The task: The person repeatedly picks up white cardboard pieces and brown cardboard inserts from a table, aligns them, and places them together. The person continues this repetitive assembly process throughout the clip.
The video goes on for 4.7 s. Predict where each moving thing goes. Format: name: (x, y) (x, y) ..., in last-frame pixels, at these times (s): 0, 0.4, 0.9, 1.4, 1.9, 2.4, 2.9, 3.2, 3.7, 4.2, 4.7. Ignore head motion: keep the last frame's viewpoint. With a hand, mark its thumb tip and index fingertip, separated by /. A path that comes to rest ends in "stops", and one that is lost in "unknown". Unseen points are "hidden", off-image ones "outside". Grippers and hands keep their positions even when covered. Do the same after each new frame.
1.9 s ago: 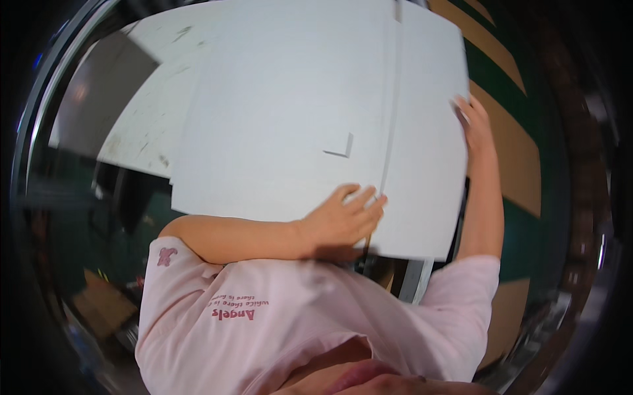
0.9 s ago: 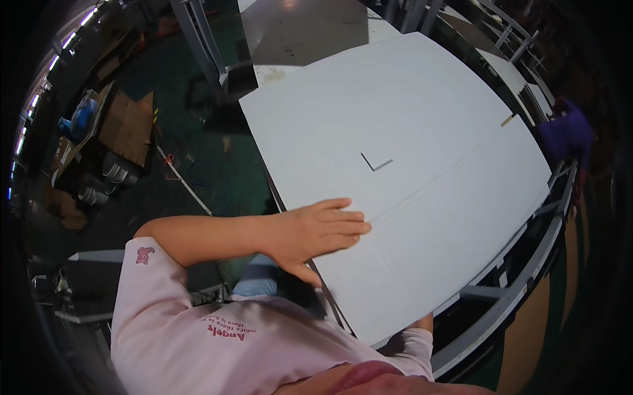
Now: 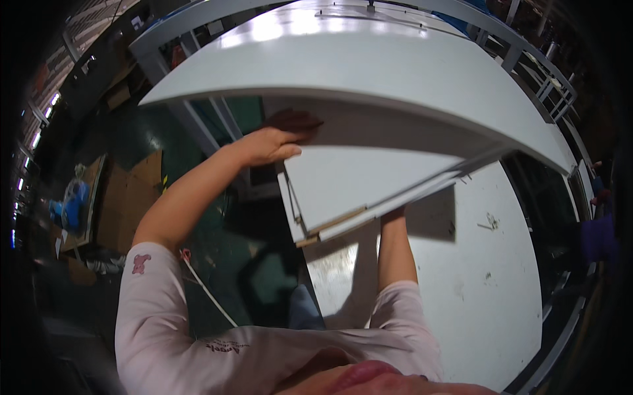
left hand: (300, 152)/(313, 132) (267, 130)/(265, 123) (269, 119)/(272, 117) (294, 93)/(302, 95) (310, 86)/(317, 88) (235, 188)/(239, 186) (246, 224)/(250, 220) (299, 286)/(310, 284) (370, 364)/(381, 366) (397, 371)/(404, 368) outside
right hand: (394, 163)/(392, 162) (384, 136)/(391, 139) (181, 151)/(203, 141) outside outside outside (391, 246)/(418, 209) outside outside outside unknown

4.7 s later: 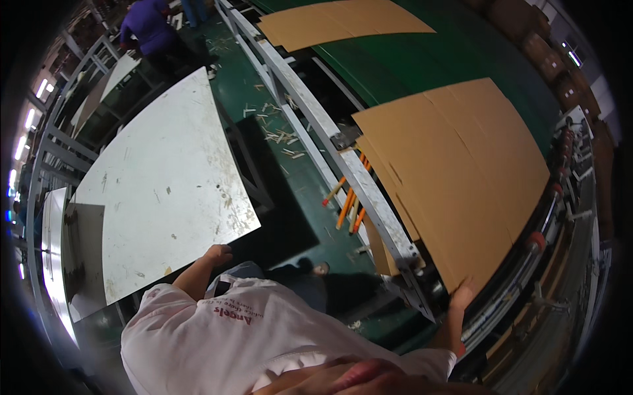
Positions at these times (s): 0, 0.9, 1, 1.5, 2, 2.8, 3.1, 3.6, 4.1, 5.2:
white and brown carton blank: (455, 173) (256, 171) (232, 181) (201, 185) (215, 186) (198, 192) (200, 199) (193, 184) (199, 180) (199, 180)
white and brown carton blank: hidden hidden hidden hidden hidden hidden (360, 157) (360, 157) (446, 159) (144, 188)
left hand: (230, 257)/(229, 249) (186, 211)/(194, 211) (175, 220)/(180, 220) (195, 204)/(185, 194) (196, 200)/(184, 191) (196, 200)/(184, 192) (205, 207)/(195, 195) (230, 236)/(224, 218) (223, 240)/(219, 221) (232, 230)/(234, 219)
right hand: (463, 286)/(470, 276) (263, 205)/(265, 201) (246, 212)/(249, 208) (221, 220)/(233, 222) (289, 136)/(300, 127) (215, 176)/(215, 171) (218, 178)/(213, 168) (237, 198)/(233, 187) (451, 263)/(467, 247) (195, 205)/(199, 199)

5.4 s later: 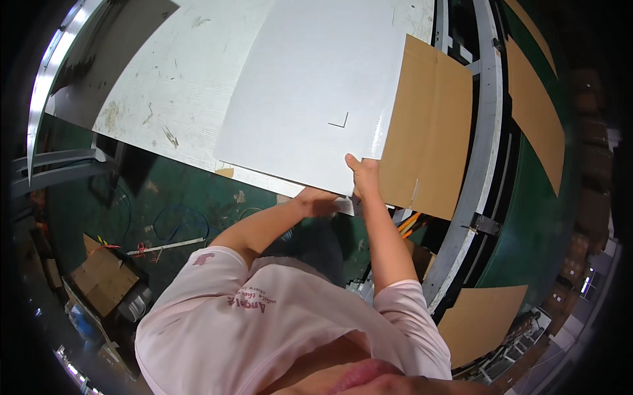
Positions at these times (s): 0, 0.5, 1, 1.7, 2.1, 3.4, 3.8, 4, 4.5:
white and brown carton blank: (331, 99) (340, 103) (327, 102) (319, 111) (319, 122) (307, 100) (301, 91) stops
white and brown carton blank: (480, 324) (480, 324) (480, 324) (480, 324) (480, 324) (480, 324) (515, 175) (523, 155) (454, 79)
left hand: (335, 198)/(343, 193) (334, 189)/(345, 167) (338, 191)/(347, 165) (316, 140)/(318, 119) (244, 38)/(240, 55) (326, 191)/(339, 172) (317, 188)/(329, 173) (316, 187)/(329, 172) (327, 186)/(338, 168)
right hand: (346, 154)/(346, 153) (394, 167)/(394, 166) (408, 140)/(403, 134) (398, 116)/(422, 114) (406, 115)/(410, 110) (396, 122)/(418, 115) (489, 199)/(505, 198) (502, 174)/(504, 172) (545, 177)/(544, 153)

